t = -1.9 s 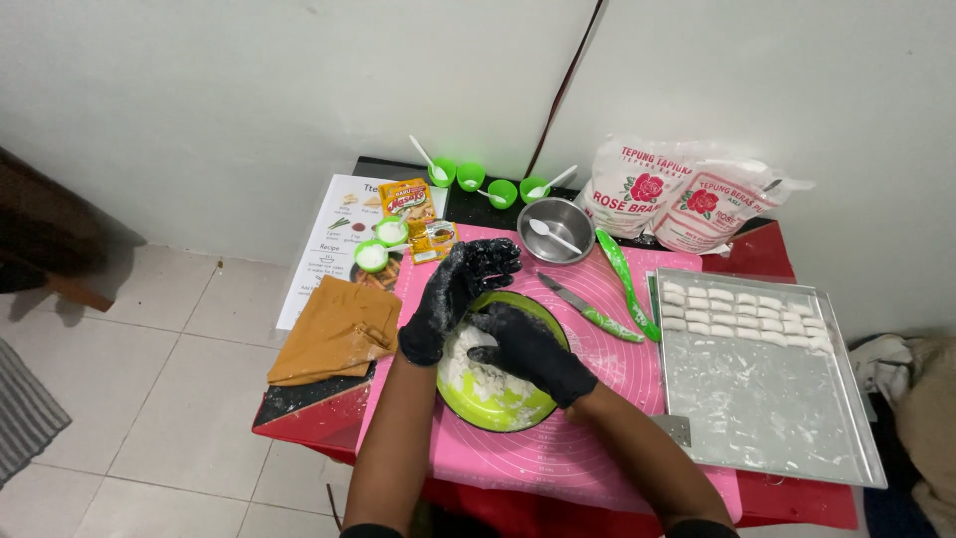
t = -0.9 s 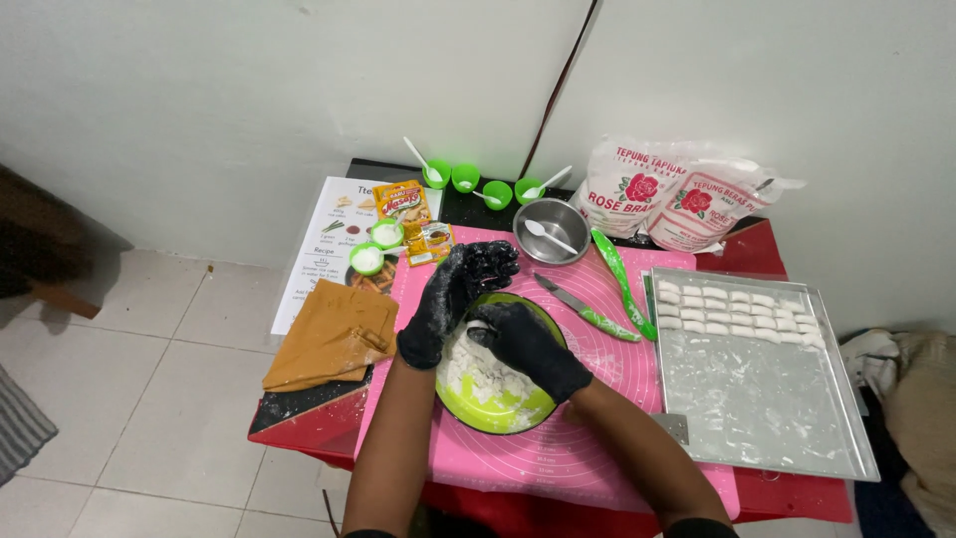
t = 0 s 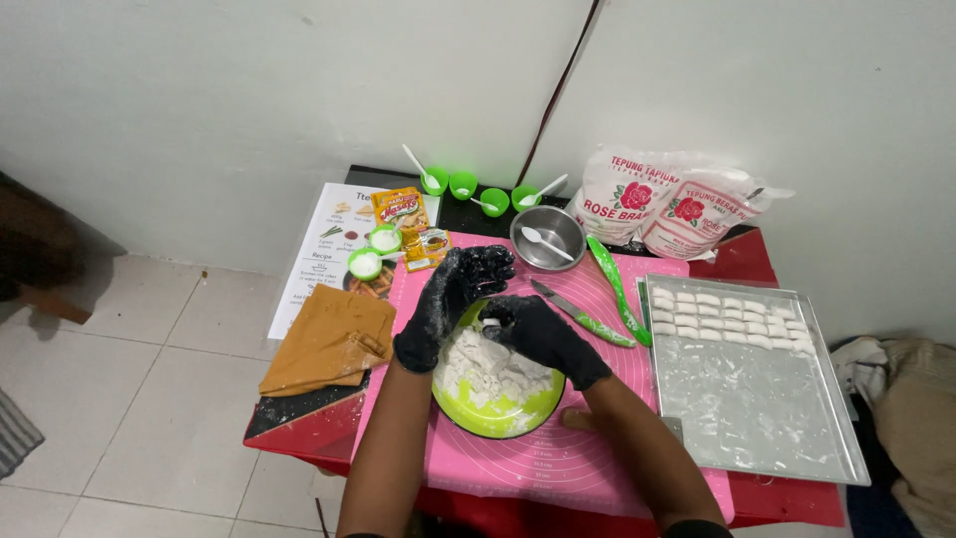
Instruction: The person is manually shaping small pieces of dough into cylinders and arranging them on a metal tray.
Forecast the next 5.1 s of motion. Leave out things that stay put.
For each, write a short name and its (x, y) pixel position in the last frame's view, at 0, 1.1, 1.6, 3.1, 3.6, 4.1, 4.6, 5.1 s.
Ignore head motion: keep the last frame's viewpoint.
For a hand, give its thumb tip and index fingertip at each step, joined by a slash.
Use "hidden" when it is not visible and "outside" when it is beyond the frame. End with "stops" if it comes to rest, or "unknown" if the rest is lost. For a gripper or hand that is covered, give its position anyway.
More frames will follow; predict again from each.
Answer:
small piece of white dough: (490, 323) (521, 318) (544, 308) (516, 310) (501, 306) (488, 302) hidden hidden
left hand: (455, 248)/(495, 248) (480, 268)/(509, 266) (529, 321)/(529, 300) (527, 310)/(532, 291) (503, 293)/(511, 287) (493, 283)/(502, 286) (489, 268)/(510, 281) (489, 273)/(511, 268)
right hand: (478, 332)/(478, 316) (517, 339)/(513, 315) (530, 323)/(529, 295) (505, 329)/(510, 290) (525, 331)/(527, 284) (531, 323)/(531, 283) (531, 317)/(530, 284) (524, 318)/(523, 283)

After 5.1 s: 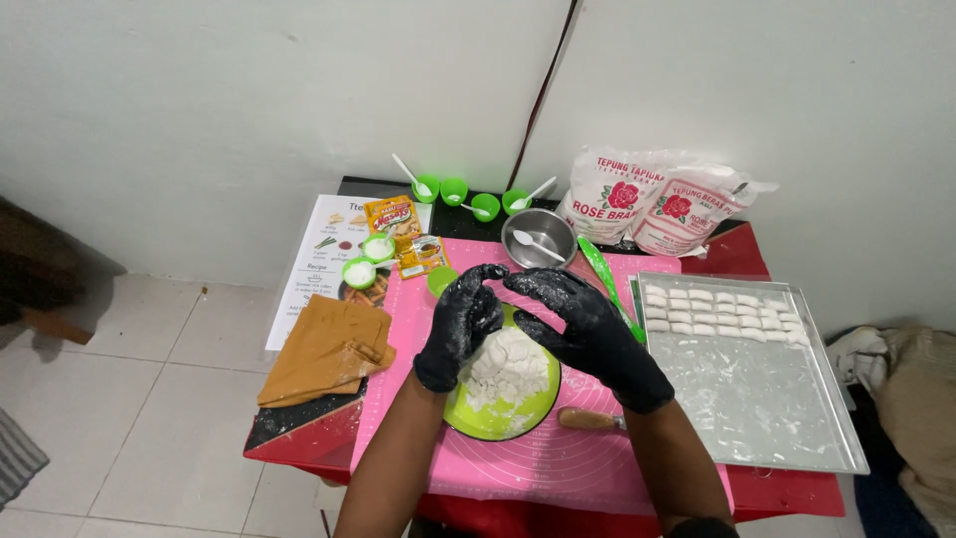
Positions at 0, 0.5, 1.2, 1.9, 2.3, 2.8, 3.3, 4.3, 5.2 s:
small piece of white dough: hidden hidden (497, 327) (496, 329) (494, 326) (492, 321) (482, 307) (483, 307) (473, 321)
left hand: (480, 277)/(502, 272) (495, 291)/(523, 278) (477, 296)/(496, 299) (500, 293)/(527, 306) (509, 289)/(518, 293) (510, 294)/(523, 268) (501, 305)/(503, 252) (467, 263)/(502, 250) (461, 246)/(508, 255)
right hand: (513, 319)/(511, 286) (525, 301)/(529, 268) (513, 311)/(507, 293) (517, 293)/(522, 280) (523, 286)/(528, 264) (550, 290)/(532, 253) (516, 323)/(524, 299) (473, 331)/(483, 289) (485, 341)/(479, 302)

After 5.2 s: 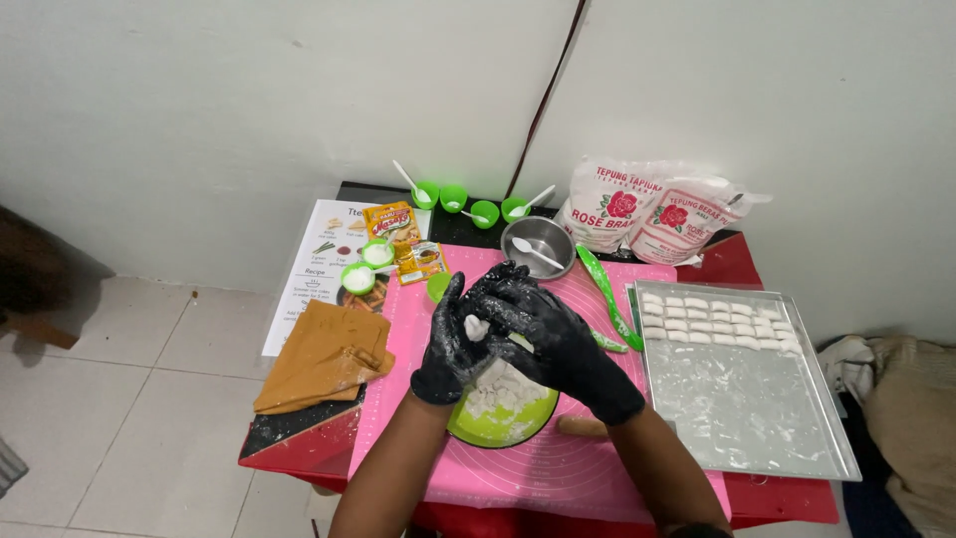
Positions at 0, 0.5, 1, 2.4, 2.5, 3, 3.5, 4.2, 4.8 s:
small piece of white dough: (475, 327) (473, 323) (471, 318) (458, 320) (456, 319) (453, 319) (462, 326) (474, 335) hidden
left hand: (464, 252)/(511, 261) (487, 301)/(490, 262) (462, 261)/(492, 262) (431, 271)/(470, 252) (428, 271)/(468, 252) (429, 262)/(466, 246) (436, 281)/(477, 262) (444, 279)/(487, 270) (448, 364)/(443, 296)
right hand: (487, 346)/(481, 308) (496, 352)/(492, 306) (512, 318)/(502, 289) (491, 375)/(492, 303) (461, 391)/(463, 302) (486, 367)/(479, 292) (498, 312)/(501, 279) (485, 315)/(477, 275) (450, 359)/(438, 300)

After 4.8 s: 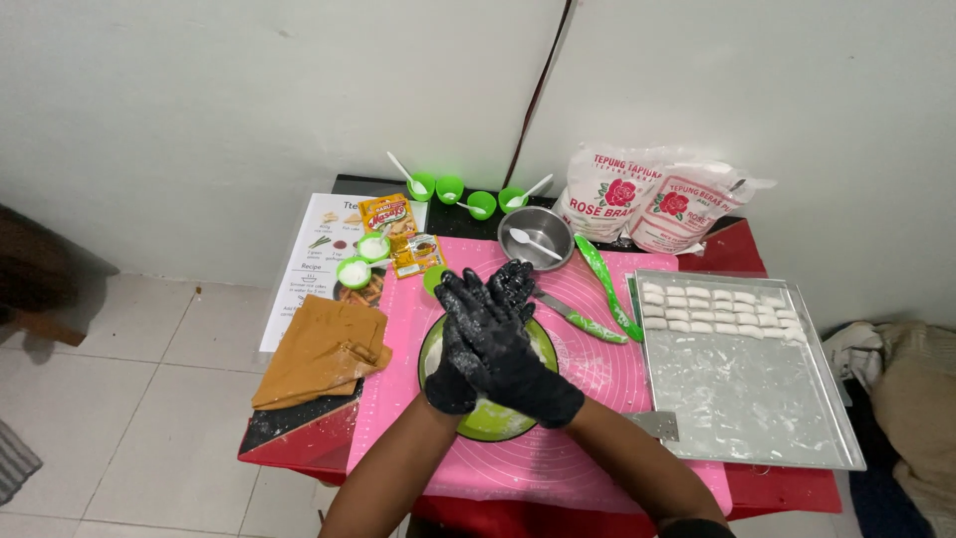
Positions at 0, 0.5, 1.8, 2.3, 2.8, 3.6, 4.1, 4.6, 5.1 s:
small piece of white dough: hidden hidden hidden (484, 307) (572, 327) (581, 373) stops
metal scraper with wooden handle: (639, 424) (639, 424) (639, 424) (639, 424) (639, 424) (600, 425) (636, 362) (623, 360) (601, 352)
left hand: (447, 360)/(441, 290) (467, 311)/(491, 283) (443, 305)/(481, 269) (430, 270)/(491, 255) (437, 272)/(471, 246) (453, 266)/(490, 249) stops
right hand: (447, 355)/(434, 296) (470, 334)/(464, 267) (483, 312)/(480, 250) (472, 326)/(477, 294) (561, 332)/(557, 314) (602, 431)/(598, 405) (628, 362)/(637, 343) (615, 363)/(621, 352) (592, 352)/(601, 341)

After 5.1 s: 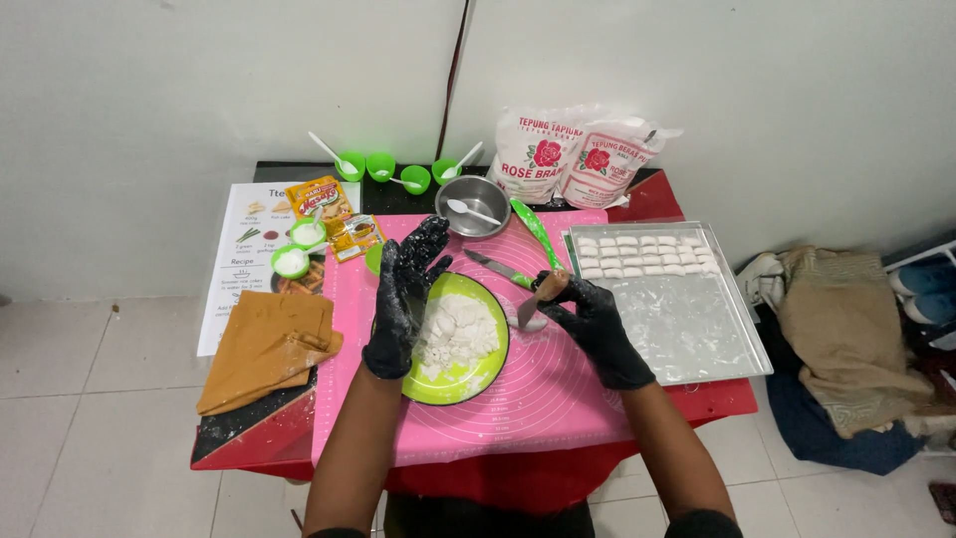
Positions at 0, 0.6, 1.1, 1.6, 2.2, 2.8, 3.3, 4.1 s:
small piece of white dough: (530, 324) (530, 324) (530, 324) (530, 324) hidden hidden (551, 299) (577, 290)
metal scraper with wooden handle: (539, 299) (540, 299) (567, 331) (563, 359) stops
right hand: (535, 304)/(541, 292) (528, 308)/(532, 300) (568, 345)/(562, 322) (524, 347)/(518, 312) (514, 346)/(510, 322) (517, 349)/(515, 324) (547, 316)/(548, 298) (583, 294)/(576, 273)

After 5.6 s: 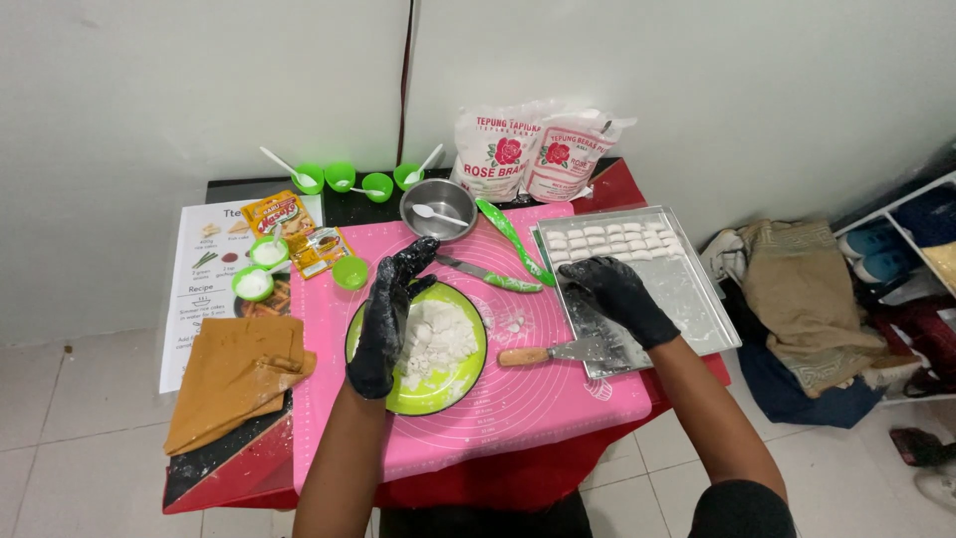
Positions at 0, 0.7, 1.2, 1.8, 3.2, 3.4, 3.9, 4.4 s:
small white dough scrap: (515, 324) (515, 324) (513, 324) (510, 323) hidden hidden (408, 285) hidden
left hand: (387, 261)/(417, 245) (392, 261)/(422, 245) (429, 268)/(450, 261) (384, 256)/(402, 254) (387, 253)/(412, 232) (380, 258)/(402, 243) (407, 266)/(412, 235) (365, 254)/(397, 261)
right hand: (570, 289)/(567, 272) (579, 271)/(579, 251) (451, 314)/(441, 294) (501, 349)/(499, 320) (410, 296)/(396, 287) (394, 288)/(383, 281) (410, 275)/(409, 240) (432, 272)/(426, 254)

